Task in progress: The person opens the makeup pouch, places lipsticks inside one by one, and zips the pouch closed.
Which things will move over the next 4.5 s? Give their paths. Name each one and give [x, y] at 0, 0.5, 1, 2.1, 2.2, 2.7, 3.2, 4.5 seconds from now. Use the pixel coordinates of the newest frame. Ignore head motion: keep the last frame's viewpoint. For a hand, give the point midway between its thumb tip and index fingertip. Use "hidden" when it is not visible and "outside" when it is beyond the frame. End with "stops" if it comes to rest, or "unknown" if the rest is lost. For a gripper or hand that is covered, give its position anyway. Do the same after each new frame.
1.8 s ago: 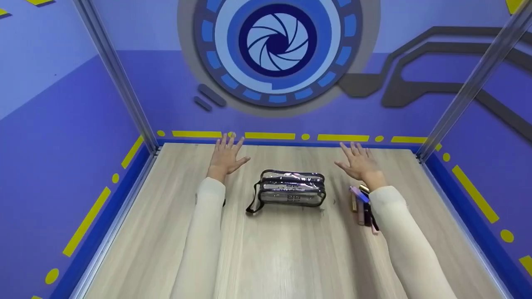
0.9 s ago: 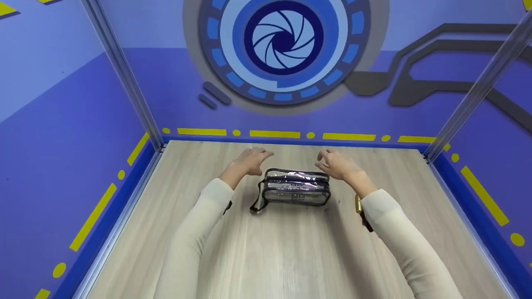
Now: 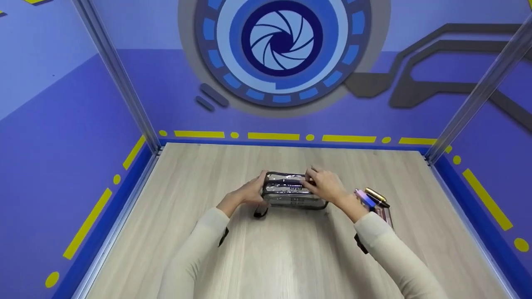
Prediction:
clear makeup pouch with black trim: [295, 190] [294, 191] [298, 182] [309, 184] [310, 184] [307, 184] [306, 185] [298, 188]
left hand: [273, 192] [270, 197] [278, 182] [289, 184] [290, 184] [286, 184] [284, 185] [278, 188]
right hand: [307, 185] [309, 186] [316, 176] [290, 180] [290, 179] [286, 181] [284, 181] [273, 184]

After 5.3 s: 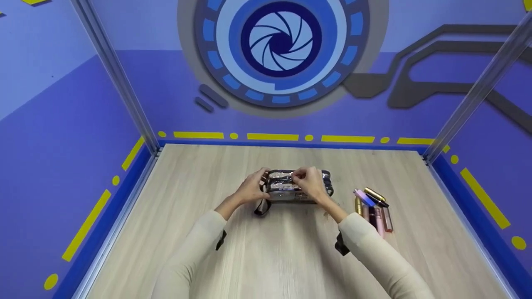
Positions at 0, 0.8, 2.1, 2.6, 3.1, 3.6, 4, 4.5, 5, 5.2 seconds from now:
shiny gold lipstick: [375, 194] [375, 194] [375, 194] [375, 194] [375, 194] [374, 193] [373, 192] [375, 188] [353, 173] [336, 170]
left hand: [275, 187] [286, 172] [288, 176] unknown
right hand: [296, 180] [312, 179] [331, 190] [329, 194] [351, 183] [379, 194] [378, 196] [378, 191] [358, 176] [341, 174]

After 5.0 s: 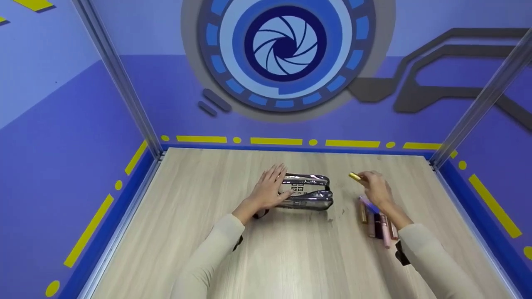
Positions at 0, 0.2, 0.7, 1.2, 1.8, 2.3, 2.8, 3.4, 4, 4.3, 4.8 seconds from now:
shiny gold lipstick: [358, 179] [341, 176] [311, 190] [312, 198] [312, 206] stops
black lipstick with gold band: [382, 206] [382, 206] [382, 206] [382, 206] [382, 206] [380, 203] [376, 185] [331, 181] [309, 194] hidden hidden
right hand: [363, 182] [346, 180] [317, 192] [319, 190] [380, 195] [383, 207] [379, 189] [333, 183] [314, 194] [314, 193] [361, 190]

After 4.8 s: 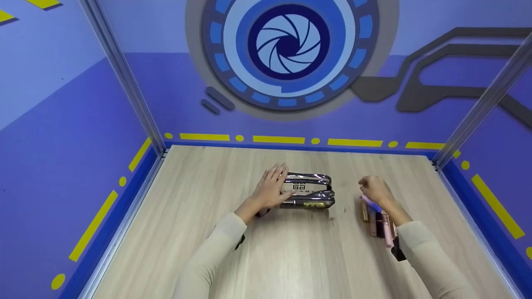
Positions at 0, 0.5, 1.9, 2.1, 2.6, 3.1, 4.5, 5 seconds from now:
pink and blue lipstick: [372, 204] [370, 201] [334, 176] [319, 182] [315, 188] [304, 194] stops
gold lipstick tube: [365, 213] [365, 213] [365, 213] [365, 213] [365, 213] [365, 213] [361, 208] [355, 186]
right hand: [363, 189] [372, 202] [340, 179] [323, 182] [318, 190] [338, 180] [359, 205] [353, 188]

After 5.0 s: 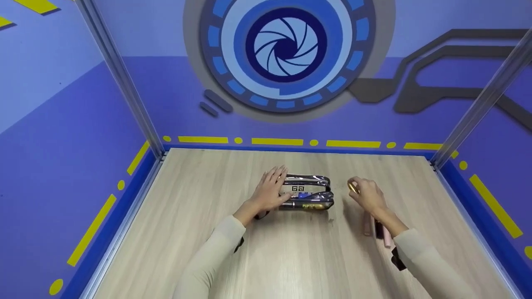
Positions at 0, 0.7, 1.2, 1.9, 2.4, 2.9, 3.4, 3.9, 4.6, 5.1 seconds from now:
gold lipstick tube: [354, 188] [311, 191] [308, 193] hidden hidden hidden hidden hidden hidden hidden
rose-brown lip gloss: [394, 225] [394, 225] [394, 225] [394, 225] [394, 225] [395, 227] [394, 223] [376, 190] [320, 183] [313, 194]
right hand: [352, 190] [315, 191] [313, 195] [346, 188] [394, 215] [395, 225] [395, 222] [375, 190] [323, 184] [316, 194]

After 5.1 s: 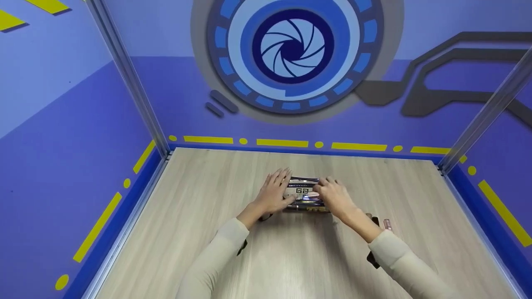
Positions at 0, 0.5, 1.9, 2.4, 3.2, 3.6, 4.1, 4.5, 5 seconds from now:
rose-brown lip gloss: [318, 196] [317, 208] stops
tan lipstick: [370, 229] [370, 229] [356, 221] [356, 217] [342, 184] [318, 194] [314, 198] hidden hidden
right hand: [320, 196] [324, 192] [356, 221] [356, 219] [349, 191] [324, 197] [318, 199] [337, 193] [376, 211]

